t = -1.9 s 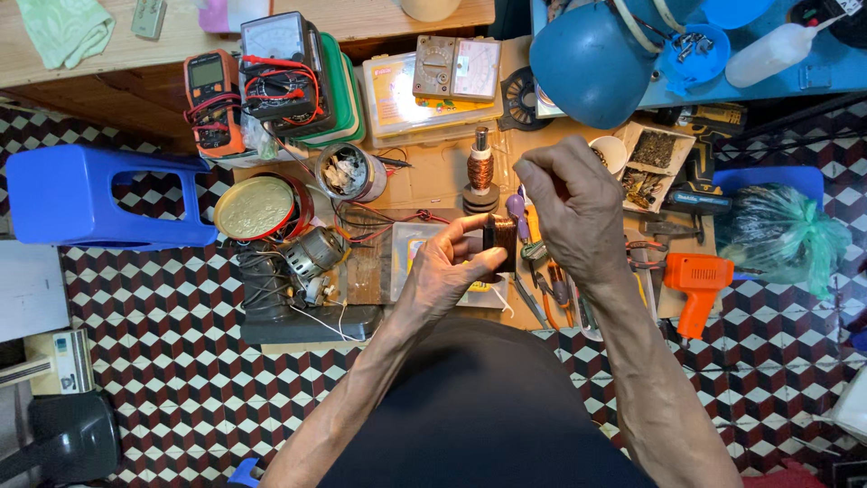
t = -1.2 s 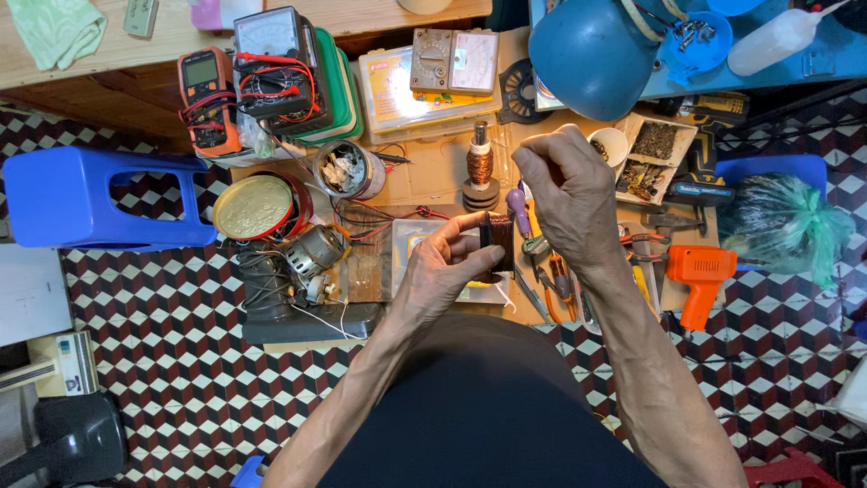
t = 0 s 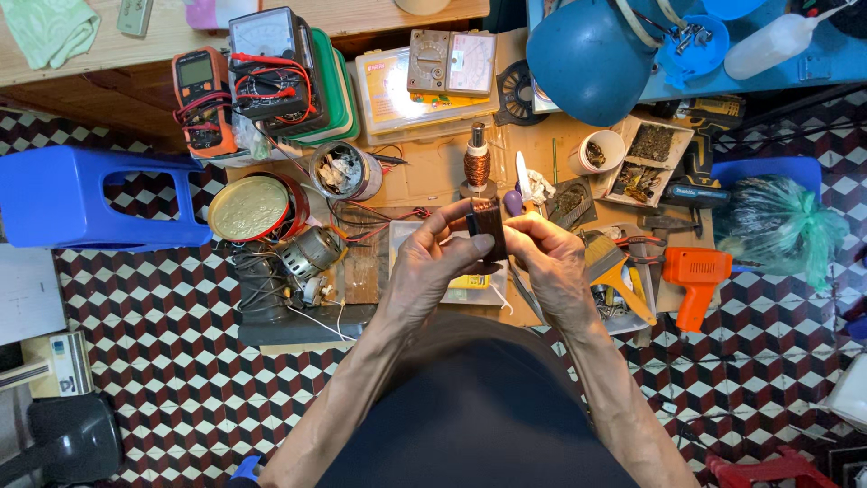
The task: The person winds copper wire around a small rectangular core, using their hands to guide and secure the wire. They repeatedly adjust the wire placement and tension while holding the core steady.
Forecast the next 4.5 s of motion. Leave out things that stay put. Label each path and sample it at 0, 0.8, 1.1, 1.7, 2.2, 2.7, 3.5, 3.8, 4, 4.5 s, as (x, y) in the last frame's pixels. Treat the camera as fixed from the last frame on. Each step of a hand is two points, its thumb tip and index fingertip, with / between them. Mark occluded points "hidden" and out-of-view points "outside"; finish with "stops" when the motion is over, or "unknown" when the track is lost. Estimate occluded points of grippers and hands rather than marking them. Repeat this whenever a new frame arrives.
small black rectangular core wound with copper wire: (488, 230) (484, 208) (487, 203) (487, 190) (485, 230) (483, 235) (483, 235) (485, 239) (486, 240) (481, 231)
left hand: (484, 242)/(481, 205) (479, 218)/(471, 186) (482, 213)/(471, 179) (490, 208)/(474, 168) (481, 238)/(478, 201) (479, 244)/(476, 206) (478, 246)/(475, 206) (479, 255)/(480, 208) (479, 260)/(479, 211) (476, 248)/(472, 203)
right hand: (508, 234)/(497, 233) (507, 250)/(505, 249) (512, 243)/(511, 242) (519, 246)/(517, 245) (509, 195)/(512, 186) (500, 189)/(504, 179) (499, 187)/(501, 182) (501, 196)/(503, 193) (499, 202)/(502, 204) (500, 220)/(497, 220)

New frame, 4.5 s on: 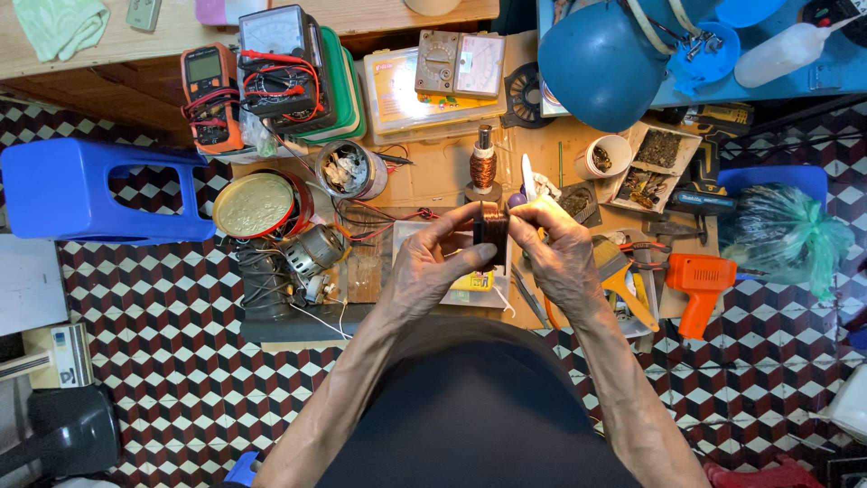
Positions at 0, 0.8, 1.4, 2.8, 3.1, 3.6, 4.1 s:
small black rectangular core wound with copper wire: (492, 236) (476, 195) (479, 190) (439, 225) (418, 230) (461, 177) (507, 236)
left hand: (487, 253)/(483, 207) (465, 196)/(473, 182) (469, 192)/(475, 179) (444, 241)/(426, 210) (422, 254)/(403, 211) (460, 197)/(450, 145) (500, 249)/(498, 201)
right hand: (511, 225)/(507, 225) (501, 234)/(502, 225) (508, 226)/(509, 218) (461, 276)/(462, 263) (449, 290)/(451, 278) (516, 269)/(518, 259) (528, 216)/(534, 203)

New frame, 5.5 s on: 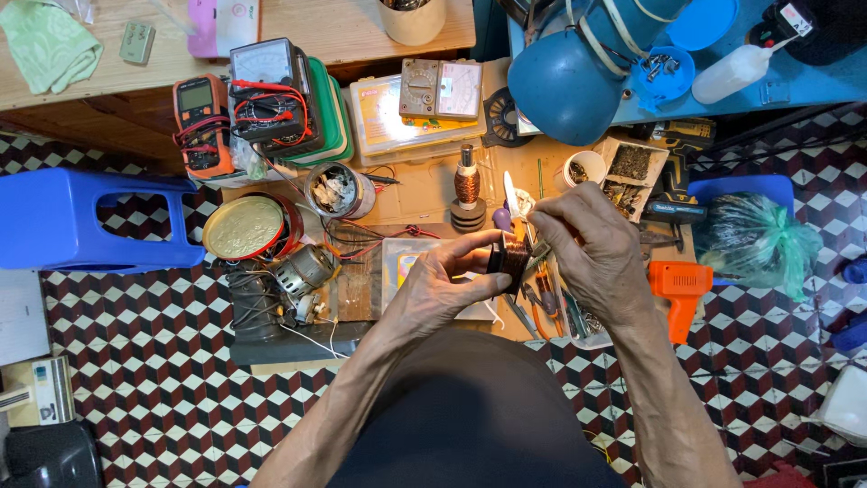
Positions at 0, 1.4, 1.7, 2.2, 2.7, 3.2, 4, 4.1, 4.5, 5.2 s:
small black rectangular core wound with copper wire: (509, 262) (502, 257) (500, 212) (499, 193) (499, 194) (494, 192) (498, 197) (493, 200) (477, 249) (491, 239)
left hand: (505, 286)/(506, 234) (495, 275)/(500, 230) (491, 220)/(502, 201) (487, 201)/(494, 179) (491, 203)/(490, 180) (490, 203)/(482, 179) (500, 211)/(484, 173) (495, 215)/(482, 177) (474, 246)/(479, 245) (478, 226)/(493, 241)
right hand: (535, 222)/(535, 214) (523, 238)/(525, 240) (528, 241)/(528, 239) (531, 241)/(530, 243) (534, 238)/(536, 236) (532, 234)/(531, 232) (529, 235)/(529, 238) (526, 240)/(526, 242) (499, 228)/(503, 222) (495, 210)/(493, 216)

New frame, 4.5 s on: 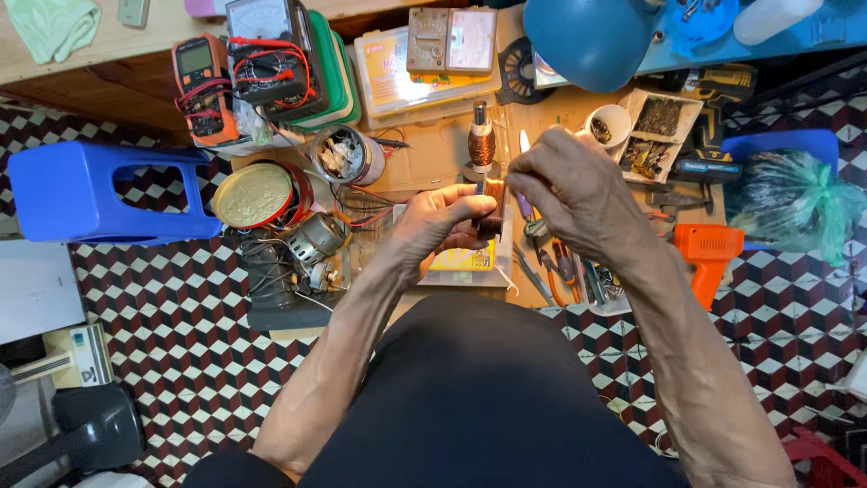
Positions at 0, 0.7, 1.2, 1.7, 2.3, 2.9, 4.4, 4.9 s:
small black rectangular core wound with copper wire: (490, 206) (506, 198) (524, 136) (518, 125) (528, 134) (523, 189) (505, 212) (488, 171)
left hand: (487, 203)/(493, 203) (493, 184)/(508, 200) (513, 121)/(535, 150) (508, 103)/(536, 130) (517, 115)/(536, 133) (520, 187)/(523, 170) (498, 227)/(496, 187) (478, 173)/(488, 151)
right hand: (513, 182)/(517, 175) (511, 167)/(508, 173) (522, 92)/(517, 101) (535, 49)/(528, 22) (528, 91)/(531, 85) (545, 142)/(542, 139) (524, 174)/(519, 171) (515, 189)/(513, 188)

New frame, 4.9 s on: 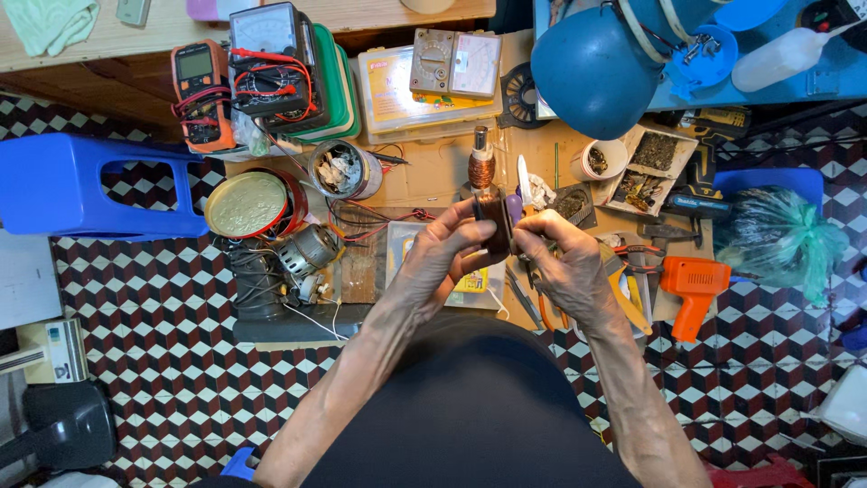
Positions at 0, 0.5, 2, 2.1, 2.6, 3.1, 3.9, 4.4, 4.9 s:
small black rectangular core wound with copper wire: (493, 224) (481, 194) (494, 258) (494, 259) (497, 260) (498, 259) (506, 268) (492, 225) (487, 204)
left hand: (484, 227)/(494, 202) (471, 196)/(478, 184) (492, 260)/(492, 231) (493, 263)/(491, 232) (496, 264)/(492, 231) (495, 265)/(490, 232) (499, 288)/(501, 241) (481, 226)/(490, 206) (475, 208)/(484, 199)
right hand: (516, 239)/(514, 236) (519, 254)/(518, 251) (519, 212)/(524, 210) (518, 214)/(523, 214) (521, 214)/(525, 212) (522, 215)/(526, 215) (523, 236)/(516, 234) (517, 248)/(513, 243) (522, 251)/(521, 249)

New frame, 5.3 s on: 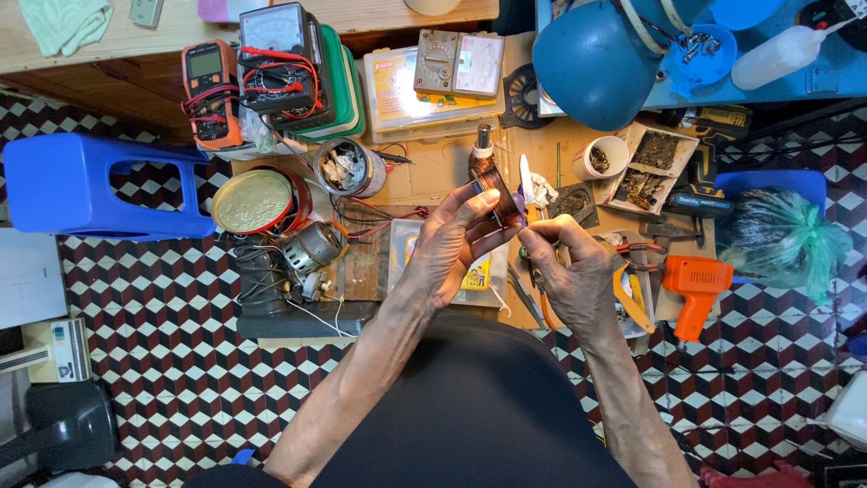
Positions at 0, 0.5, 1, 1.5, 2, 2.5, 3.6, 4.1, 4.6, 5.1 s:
small black rectangular core wound with copper wire: (494, 195) (497, 214) (502, 244) (504, 246) (506, 252) (512, 256) (510, 209) stops
left hand: (486, 201)/(491, 187) (499, 222)/(490, 189) (502, 246)/(501, 222) (502, 248)/(502, 223) (505, 259)/(500, 224) (505, 268)/(507, 228) (498, 211)/(503, 196) (500, 209)/(504, 189) stops
right hand: (526, 238)/(527, 238) (541, 218)/(539, 219) (531, 178)/(531, 181) (531, 183)/(531, 183) (527, 197)/(523, 195) (531, 226)/(520, 227) (537, 247)/(532, 244) (537, 243)/(533, 241) stops

